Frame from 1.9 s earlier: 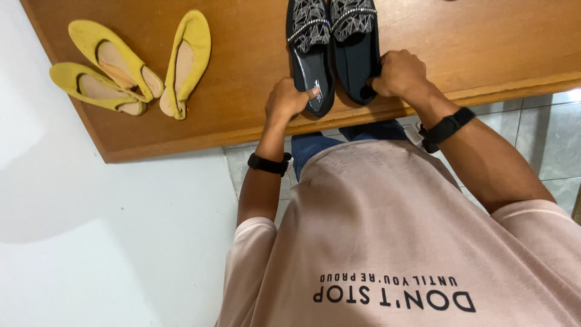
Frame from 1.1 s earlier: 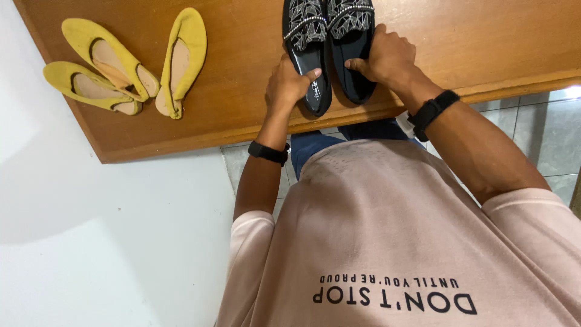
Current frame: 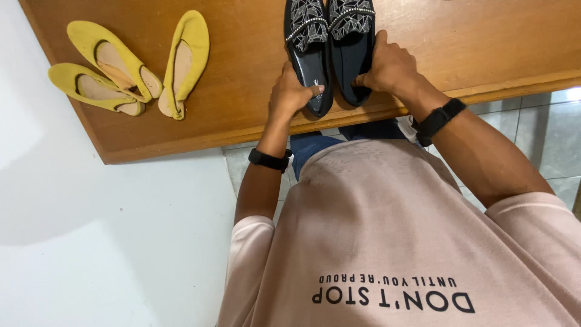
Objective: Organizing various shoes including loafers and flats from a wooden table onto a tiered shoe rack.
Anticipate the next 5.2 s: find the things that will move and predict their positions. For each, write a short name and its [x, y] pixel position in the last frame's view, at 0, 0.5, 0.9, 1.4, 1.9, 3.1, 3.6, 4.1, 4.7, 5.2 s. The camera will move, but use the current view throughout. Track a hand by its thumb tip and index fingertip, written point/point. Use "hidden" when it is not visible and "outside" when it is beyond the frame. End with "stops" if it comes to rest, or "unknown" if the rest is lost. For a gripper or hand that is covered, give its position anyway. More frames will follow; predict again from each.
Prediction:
black loafer with silver pattern: [309, 50] [310, 52] [308, 50] [305, 51] [305, 53] [304, 55] [324, 51] [332, 54] [420, 62] outside
black loafer with silver pattern: [352, 43] [352, 45] [351, 42] [357, 37] [352, 42] [348, 56] [362, 73] [374, 71] [470, 84] [566, 318]
left hand: [322, 89]/[296, 71] [324, 92]/[299, 70] [311, 76]/[302, 70] [304, 80]/[299, 71] [309, 80]/[296, 66] [299, 83]/[295, 68] [312, 82]/[312, 59] [319, 92]/[318, 65] [380, 107]/[389, 69] [523, 278]/[563, 258]
right hand: [354, 87]/[382, 46] [352, 89]/[377, 50] [365, 71]/[376, 50] [370, 58]/[375, 47] [362, 65]/[362, 51] [350, 98]/[361, 69] [341, 107]/[373, 80] [343, 117]/[379, 87] [411, 133]/[463, 103] [490, 286]/[545, 316]

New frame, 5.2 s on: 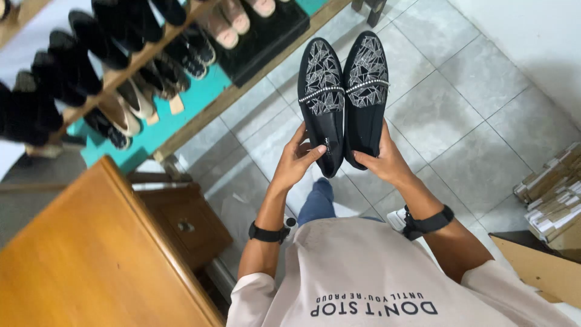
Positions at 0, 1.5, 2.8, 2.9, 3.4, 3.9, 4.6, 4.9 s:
black loafer with silver pattern: [322, 104] outside outside outside outside outside outside outside
black loafer with silver pattern: [366, 98] outside outside outside outside outside stops
left hand: [323, 148]/[310, 118] outside outside outside outside outside outside outside
right hand: [354, 153]/[371, 110] outside outside outside outside outside outside outside

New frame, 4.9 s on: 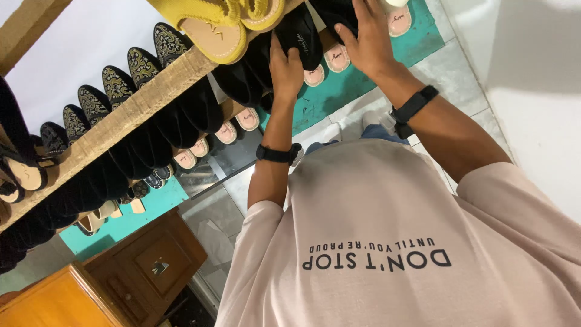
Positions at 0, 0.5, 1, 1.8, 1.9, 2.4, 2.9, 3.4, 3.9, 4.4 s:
black loafer with silver pattern: [300, 38] [299, 38] [300, 32] [299, 32] [300, 32] [307, 31] [315, 33] [313, 36] [313, 38] [318, 57]
black loafer with silver pattern: [337, 16] [330, 17] [327, 17] [333, 14] [334, 13] [342, 11] [348, 13] [348, 12] [347, 14] [351, 30]
left hand: [292, 49]/[274, 28] [294, 49]/[272, 28] [309, 45]/[295, 21] [316, 66]/[298, 31] [315, 70]/[298, 31] [327, 64]/[310, 34] [329, 60]/[305, 25] [328, 59]/[312, 41] [322, 64]/[311, 39] [318, 86]/[303, 70]
right hand: [338, 27]/outside [330, 29]/outside [330, 35]/[329, 22] [337, 46]/[341, 27] [339, 49]/[339, 26] [349, 42]/[347, 20] [359, 42]/[352, 18] [356, 42]/[354, 27] [356, 46]/[352, 27] [366, 40]/[353, 17]

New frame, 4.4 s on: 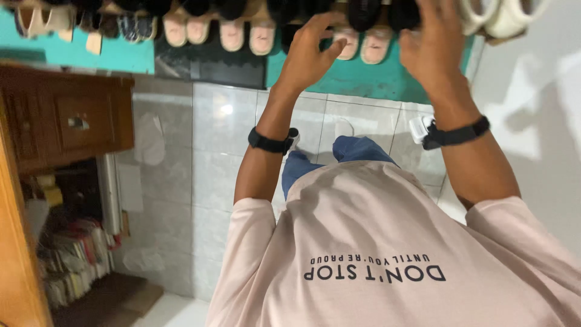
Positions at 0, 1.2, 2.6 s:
left hand: [344, 40]/[343, 15] [101, 321]/[101, 317] outside
right hand: [409, 34]/[415, 1] [66, 211]/[62, 210] outside

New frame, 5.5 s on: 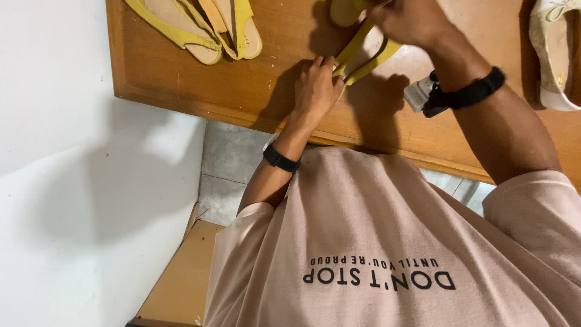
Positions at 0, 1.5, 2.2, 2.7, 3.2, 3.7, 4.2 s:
yellow slingback flat: [369, 47] [371, 60] [369, 66] [373, 69] [381, 66] stops
yellow slingback flat: [347, 11] [333, 40] [331, 47] [334, 49] [342, 50] [343, 44] [344, 41]
left hand: [341, 79]/[332, 61] [329, 72]/[309, 62] [329, 80]/[305, 53] [334, 86]/[312, 59] [334, 90]/[322, 72] [349, 89]/[350, 52] [347, 95]/[351, 50]

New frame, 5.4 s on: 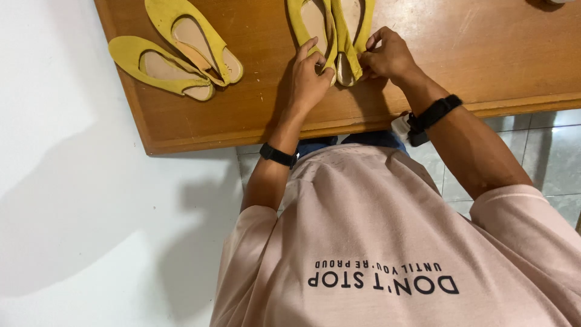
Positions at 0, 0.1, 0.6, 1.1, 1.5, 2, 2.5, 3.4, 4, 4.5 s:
yellow slingback flat: [352, 26] [352, 26] [352, 22] [352, 21] [350, 33] [465, 47] outside outside outside outside
yellow slingback flat: [312, 25] [312, 25] [313, 24] [313, 24] [315, 35] [405, 29] outside outside outside outside
left hand: [328, 70]/[323, 68] [326, 70]/[322, 68] [326, 67]/[307, 33] [320, 60]/[300, 39] [326, 79]/[314, 57] [404, 88]/[391, 46] outside outside outside outside
right hand: [361, 53]/[371, 44] [362, 54]/[371, 48] [365, 30]/[380, 11] [340, 49]/[368, 30] [347, 61]/[360, 39] [447, 80]/[460, 51] outside outside outside outside

